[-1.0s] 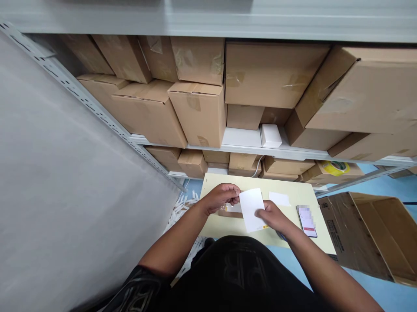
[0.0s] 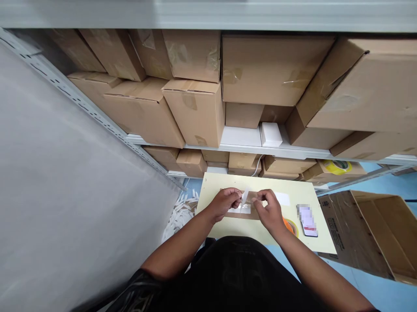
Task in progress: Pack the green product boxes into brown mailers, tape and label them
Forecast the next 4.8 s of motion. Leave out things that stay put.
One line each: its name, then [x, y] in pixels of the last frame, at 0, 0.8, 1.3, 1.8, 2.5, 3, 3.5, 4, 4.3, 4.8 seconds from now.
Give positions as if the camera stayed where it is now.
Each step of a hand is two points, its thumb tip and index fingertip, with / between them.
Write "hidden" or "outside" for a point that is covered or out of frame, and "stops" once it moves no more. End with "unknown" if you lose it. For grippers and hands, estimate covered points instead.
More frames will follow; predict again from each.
white shipping label: [247, 198] [227, 199] [236, 194] [230, 193] [238, 206] [241, 204] [240, 203] [239, 203] [239, 203] [230, 202]
brown taped mailer box: [241, 208] [241, 208] [241, 208] [241, 208] [241, 208] [241, 208] [241, 208] [240, 204] [240, 205] [231, 204]
left hand: [243, 194]/[241, 198] [209, 204]/[208, 207] [172, 226]/[170, 230] [166, 221]/[163, 223] [226, 200]/[222, 205] [229, 200]/[227, 206] [230, 198]/[228, 201] [220, 197]/[218, 195] [223, 204]/[224, 200] [211, 201]/[214, 195]
right hand: [252, 199]/[254, 196] [245, 197]/[244, 203] [240, 195]/[241, 198] [244, 197]/[245, 199] [256, 204]/[253, 197] [253, 202]/[257, 208] [253, 201]/[252, 203] [261, 203]/[263, 202] [260, 206]/[259, 204] [254, 210]/[254, 206]

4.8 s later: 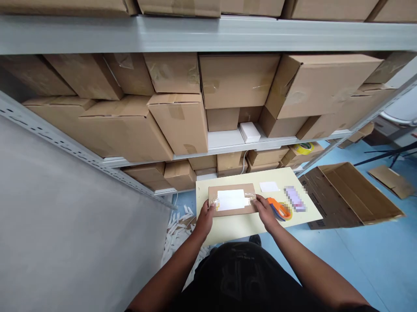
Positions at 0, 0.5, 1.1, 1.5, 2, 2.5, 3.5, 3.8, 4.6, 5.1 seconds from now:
white shipping label: [231, 199] [258, 190] [344, 189] [369, 186] outside outside [314, 226] stops
brown taped mailer box: [233, 200] [250, 190] [304, 190] [325, 194] [351, 202] [354, 198] [324, 202] stops
large open cardboard carton: [349, 196] [349, 196] [349, 196] [349, 196] [349, 196] [349, 196] [362, 185] [356, 187] [356, 205] [356, 217]
left hand: [214, 203]/[215, 198] [237, 197]/[236, 190] [326, 187]/[318, 182] [349, 174]/[343, 173] [401, 178]/[390, 177] outside/[415, 174] [386, 161]/[379, 166] [381, 178]/[374, 185] [350, 259]/[345, 262] [347, 271]/[341, 272]
right hand: [254, 199]/[253, 196] [288, 195]/[281, 191] [382, 203]/[364, 197] [408, 206]/[391, 203] outside outside outside/[413, 195] [388, 209]/[383, 211] unknown

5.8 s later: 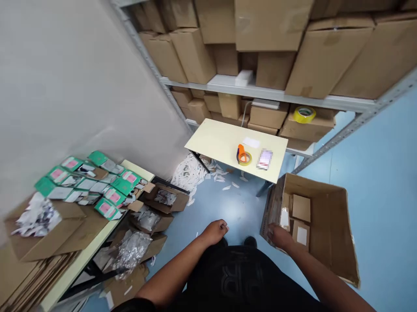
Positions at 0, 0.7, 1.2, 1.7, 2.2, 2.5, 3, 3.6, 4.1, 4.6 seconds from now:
green product box: [72, 165] [72, 165] [72, 165] [72, 165] [72, 165] [70, 168] [60, 161] [80, 144] [153, 125] [195, 125]
left hand: [228, 228]/[227, 228] [141, 212]/[147, 209] [119, 204]/[124, 202] [82, 198]/[85, 197] [51, 182]/[54, 180] [60, 168]/[68, 171] [50, 170]/[53, 166] [69, 150]/[73, 152] [144, 132]/[145, 131] unknown
right hand: [268, 233]/[266, 230] [176, 190]/[180, 189] [149, 178]/[154, 179] [110, 171]/[115, 172] [75, 164]/[85, 165] [70, 168]/[83, 170] [57, 163]/[67, 165] [78, 148]/[89, 148] [153, 133]/[157, 130] [194, 123]/[196, 124]

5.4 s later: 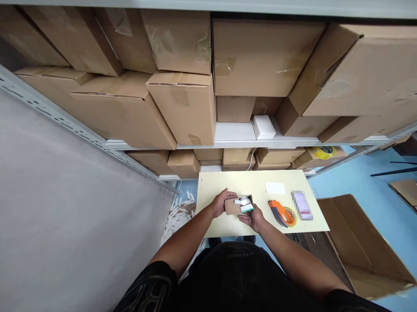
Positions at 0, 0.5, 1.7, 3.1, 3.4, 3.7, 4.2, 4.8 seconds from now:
green product box: [242, 205] [244, 193] [247, 193] [251, 199] [252, 191] [253, 198] stops
pale blue cylindrical device with strap: hidden [245, 195] [245, 199] [249, 190] [254, 197] [255, 200] [262, 196] [268, 186]
left hand: [230, 188]/[236, 195] [235, 185]/[241, 185] [247, 205]/[244, 192] [248, 197]/[249, 183] [245, 192]/[243, 175] [244, 189]/[242, 175] [256, 185]/[240, 170] unknown
right hand: [250, 203]/[242, 206] [246, 203]/[250, 205] [248, 197]/[249, 192] [243, 205]/[246, 183] [246, 206]/[250, 184] [264, 204]/[261, 195] [269, 207]/[258, 196] [279, 204]/[270, 196]

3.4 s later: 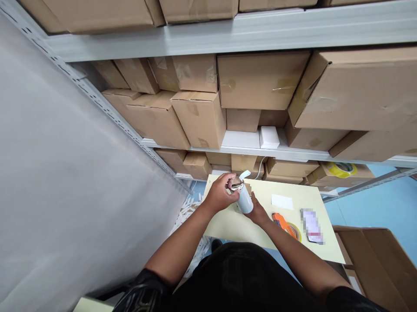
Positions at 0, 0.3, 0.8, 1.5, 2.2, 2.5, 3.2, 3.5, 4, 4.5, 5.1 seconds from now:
pale blue cylindrical device with strap: [243, 198] [244, 201] [251, 199] [258, 190] [234, 200] [227, 206] [226, 206] [230, 210] [235, 208] [239, 218] [252, 212]
left hand: [236, 192]/[237, 176] [235, 189]/[236, 177] [245, 186]/[235, 172] unknown
right hand: [244, 212]/[252, 191] [260, 212]/[259, 202] [255, 209]/[250, 200] [265, 208]/[261, 201] [237, 222]/[242, 211] [231, 225]/[227, 218] [225, 227]/[229, 217] [231, 227]/[228, 219] [249, 211]/[251, 206] [249, 205]/[246, 202] [274, 188]/[261, 182]

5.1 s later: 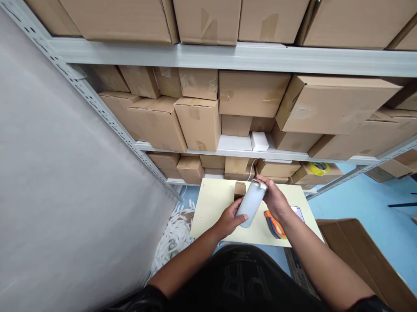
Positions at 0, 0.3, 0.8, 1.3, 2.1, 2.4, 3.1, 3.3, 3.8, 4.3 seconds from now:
pale blue cylindrical device with strap: [251, 204] [253, 208] [256, 188] [245, 188] [241, 198] [240, 198] [241, 200] [242, 201] [241, 201] hidden
left hand: [249, 215]/[248, 199] [245, 209]/[247, 200] [240, 208]/[239, 191] [239, 207]/[235, 193] [238, 208]/[235, 195] [238, 208]/[235, 194] [239, 209]/[234, 194] [238, 208]/[235, 198] [236, 194]/[233, 183] [240, 204]/[241, 200]
right hand: [269, 180]/[257, 177] [260, 189]/[260, 185] [263, 177]/[267, 170] [247, 183]/[251, 173] [239, 202]/[240, 192] [240, 203]/[239, 191] [243, 205]/[242, 197] [250, 206]/[249, 201] [246, 208]/[246, 199] [245, 208]/[244, 194]

